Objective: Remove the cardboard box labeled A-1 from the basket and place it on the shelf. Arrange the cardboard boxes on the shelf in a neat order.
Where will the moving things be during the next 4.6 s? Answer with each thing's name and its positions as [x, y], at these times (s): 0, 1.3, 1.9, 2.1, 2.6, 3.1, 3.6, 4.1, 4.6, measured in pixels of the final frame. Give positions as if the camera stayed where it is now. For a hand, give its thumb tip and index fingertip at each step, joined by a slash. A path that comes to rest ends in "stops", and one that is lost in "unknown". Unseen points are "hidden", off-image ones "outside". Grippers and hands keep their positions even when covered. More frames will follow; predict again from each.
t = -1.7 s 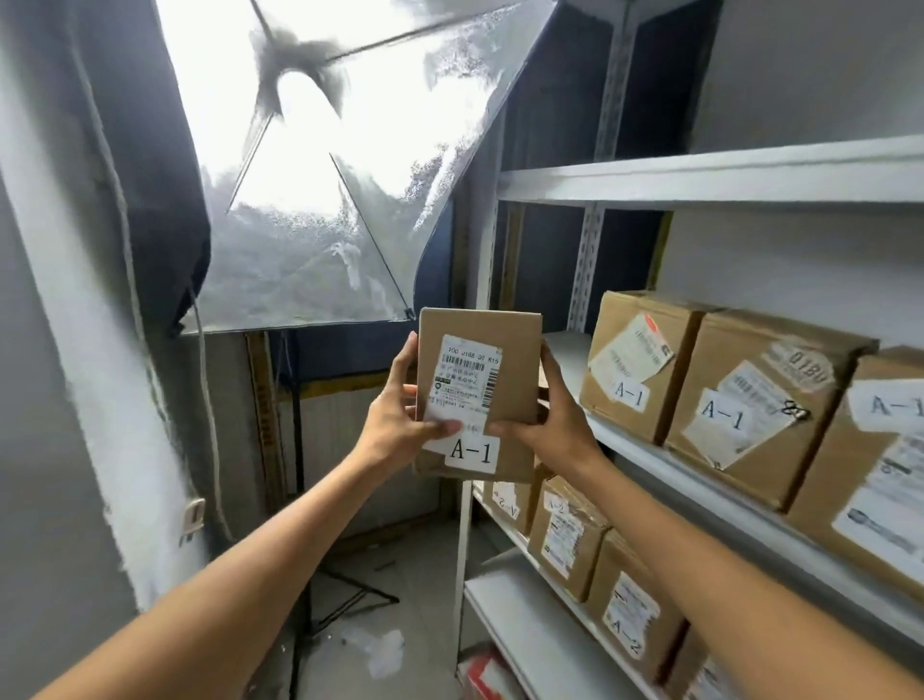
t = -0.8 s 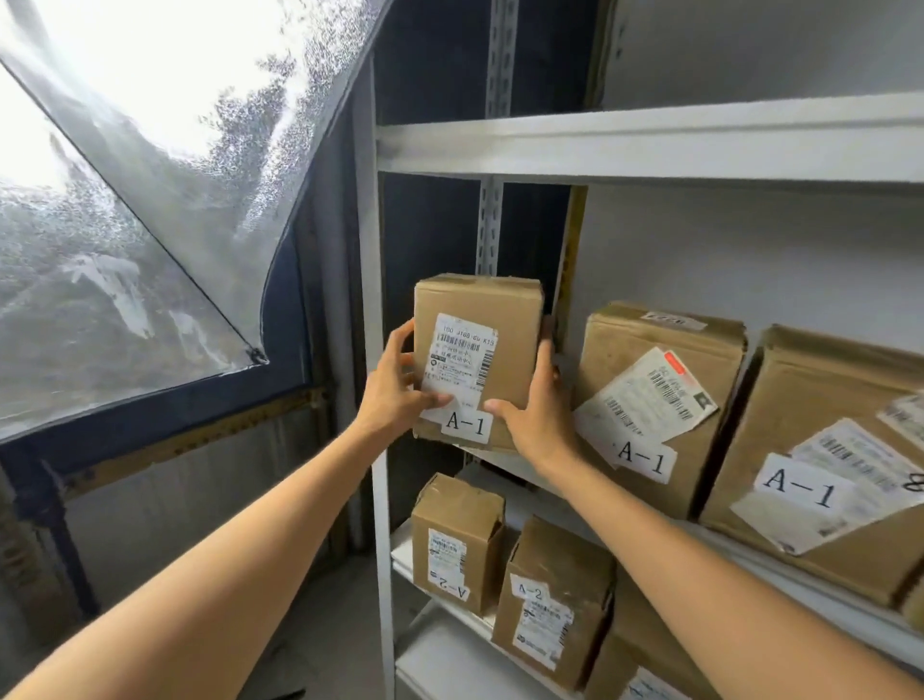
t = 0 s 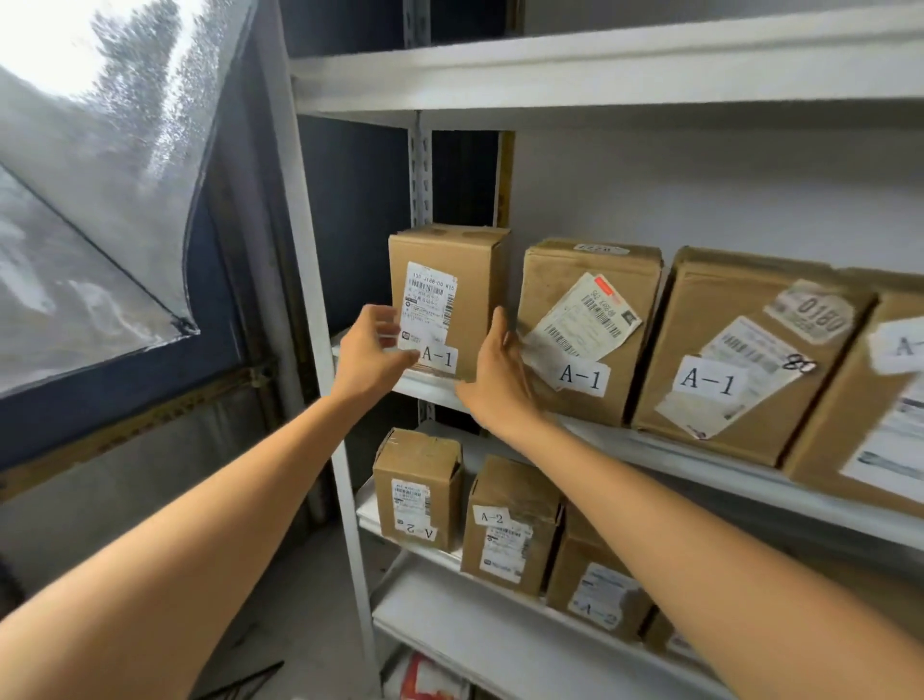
left hand: [421, 352]/[398, 314] outside outside outside outside outside outside outside outside
right hand: [461, 382]/[502, 300] outside outside outside outside outside outside outside outside

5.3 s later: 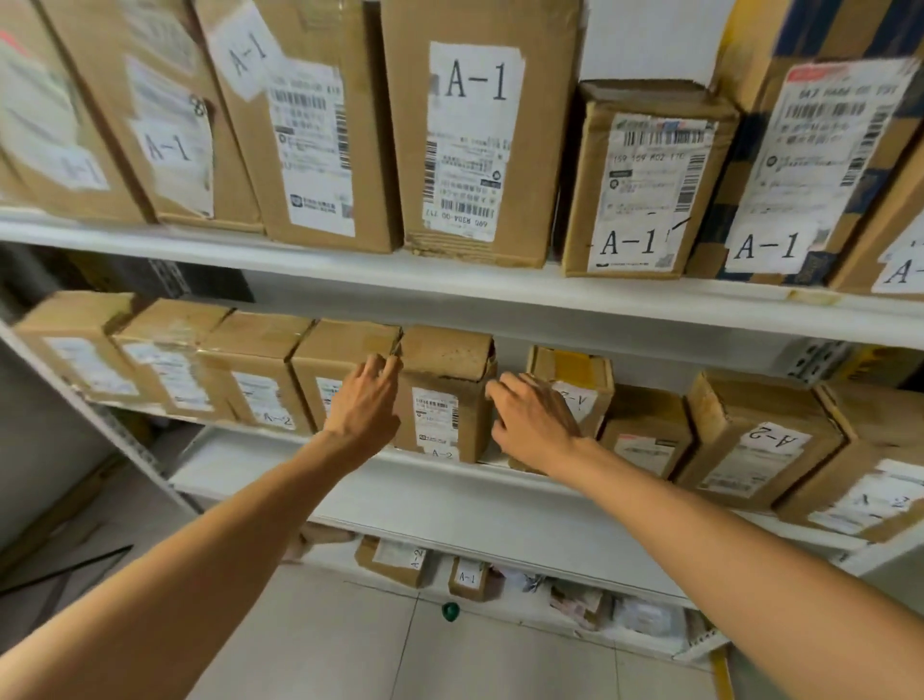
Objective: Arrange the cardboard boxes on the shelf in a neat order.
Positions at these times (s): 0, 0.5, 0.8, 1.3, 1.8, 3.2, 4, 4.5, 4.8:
A-2 cardboard box with inverted bottom sticker: [84, 346] [84, 346] [84, 346] [84, 346] [84, 346] [84, 346] [80, 335] [88, 331] [21, 317]
A-2 cardboard box with clear tape: [173, 359] [173, 359] [173, 359] [173, 359] [175, 354] [199, 351] [161, 344] [156, 340] [124, 344]
plain A-2 cardboard box: [260, 372] [260, 372] [260, 372] [260, 372] [273, 373] [287, 370] [278, 370] stops
A-2 cardboard box with overlapping labels: [346, 378] [361, 384] [363, 382] [377, 381] [363, 377] stops
A-2 cardboard box with loose top flap: [443, 394] [449, 394] [450, 394] [469, 397] stops
left hand: [394, 414]/[397, 358] [313, 370]/[338, 318] [333, 366]/[351, 326] [355, 383]/[369, 333] [172, 365]/[182, 333] [188, 340]/[200, 324] [120, 333]/[67, 299] [126, 348]/[97, 295] [115, 357]/[113, 310]
right hand: [501, 412]/[489, 391] [412, 395]/[395, 348] [425, 381]/[400, 352] [424, 392]/[421, 360] [263, 375]/[259, 349] [270, 372]/[248, 327] [149, 360]/[171, 327] [163, 359]/[176, 323] [137, 355]/[152, 315]

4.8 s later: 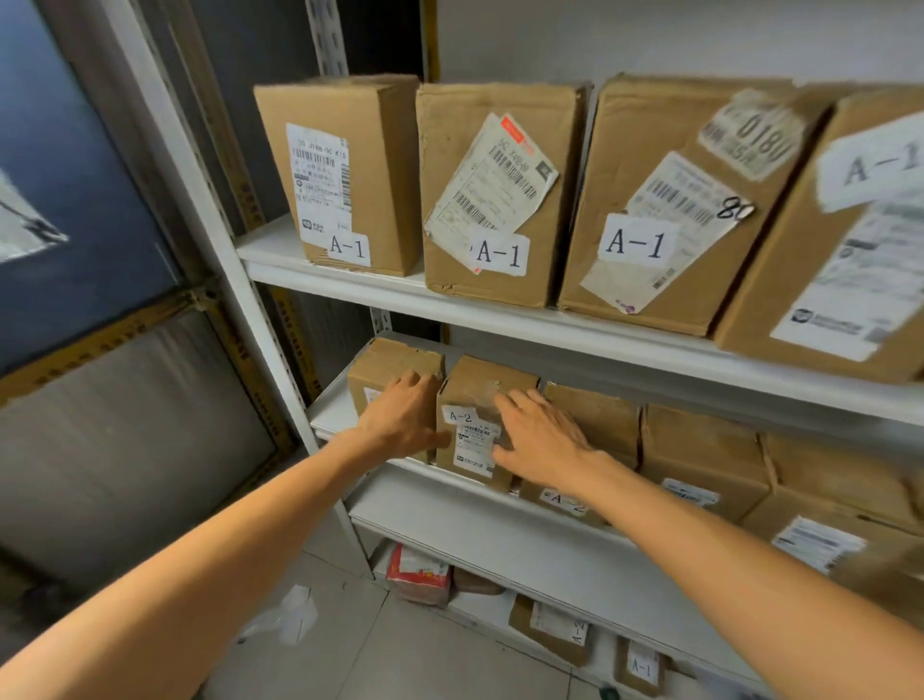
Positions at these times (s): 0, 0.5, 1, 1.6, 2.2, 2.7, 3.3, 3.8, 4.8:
A-1 cardboard box with tilted corner sticker: [845, 238] [845, 238] [845, 238] [845, 238] [845, 238] [845, 238] [845, 238] [845, 238] [875, 243]
left hand: [454, 436]/[439, 379] [577, 443]/[559, 394] outside outside outside outside outside outside outside
right hand: [488, 441]/[491, 393] [634, 473]/[634, 416] outside unknown

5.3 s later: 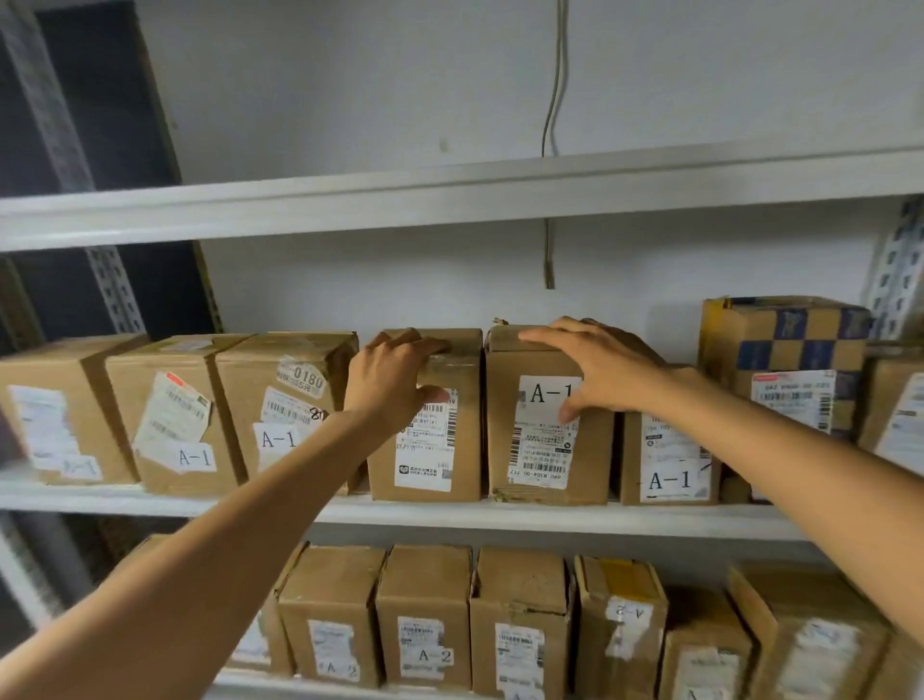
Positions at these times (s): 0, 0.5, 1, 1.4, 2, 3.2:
A-1 cardboard box with upright shipping label: [69, 410] [69, 410] [69, 410] [69, 410] [69, 410] [98, 417]
A-1 cardboard box with slanted red-marked label: [176, 414] [176, 414] [137, 425] [144, 419] [162, 419] [157, 418]
A-1 cardboard box marked 80: [289, 411] [289, 411] [288, 416] [299, 415] [314, 413] [298, 412]
left hand: [446, 386]/[445, 330] [438, 379]/[425, 321] [220, 397]/[204, 334] [189, 394]/[202, 334] [219, 386]/[224, 331] [112, 374]/[117, 341]
right hand: [552, 414]/[521, 328] [522, 400]/[516, 317] [294, 400]/[293, 333] [269, 398]/[241, 337] [282, 398]/[266, 339] [159, 393]/[150, 337]

